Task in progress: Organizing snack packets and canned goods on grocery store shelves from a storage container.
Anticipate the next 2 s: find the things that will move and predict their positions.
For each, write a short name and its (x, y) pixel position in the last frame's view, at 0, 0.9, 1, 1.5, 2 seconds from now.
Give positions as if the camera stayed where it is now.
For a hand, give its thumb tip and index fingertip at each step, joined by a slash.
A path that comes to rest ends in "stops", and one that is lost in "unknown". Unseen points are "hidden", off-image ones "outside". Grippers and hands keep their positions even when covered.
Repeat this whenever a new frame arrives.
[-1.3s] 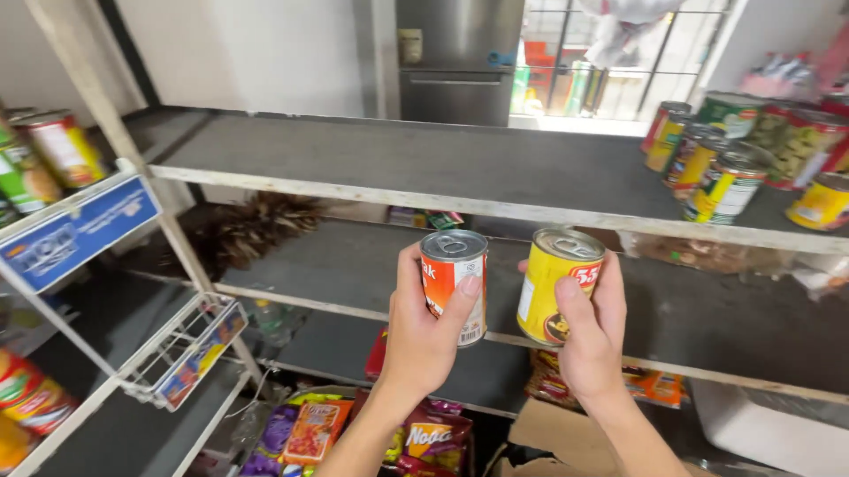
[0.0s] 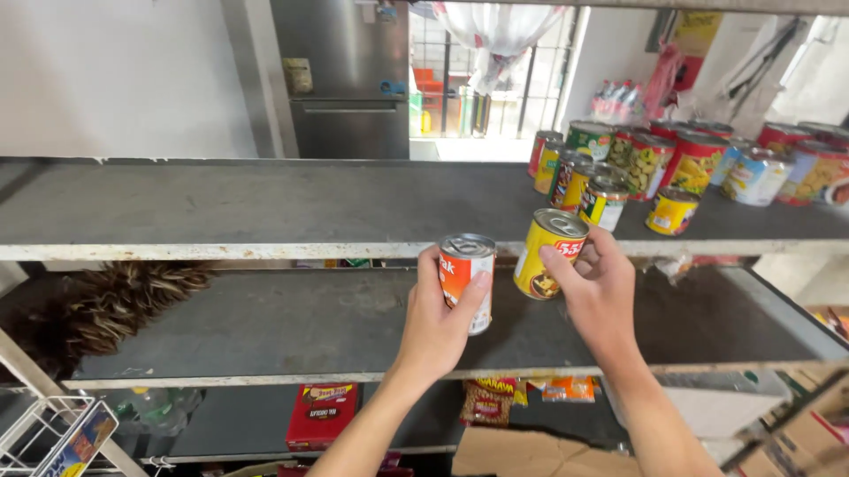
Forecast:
orange and white can: (466, 282) (493, 262) (496, 261) (514, 212) (522, 189)
yellow 555 can: (549, 254) (550, 191) (548, 188) (534, 181) hidden
left hand: (481, 277)/(456, 251) (509, 253)/(480, 234) (513, 252)/(482, 232) (531, 211)/(492, 181) (539, 182)/(503, 160)
right hand: (548, 252)/(559, 225) (540, 189)/(562, 166) (540, 188)/(560, 162) (585, 218)/(586, 208) (578, 233)/(580, 220)

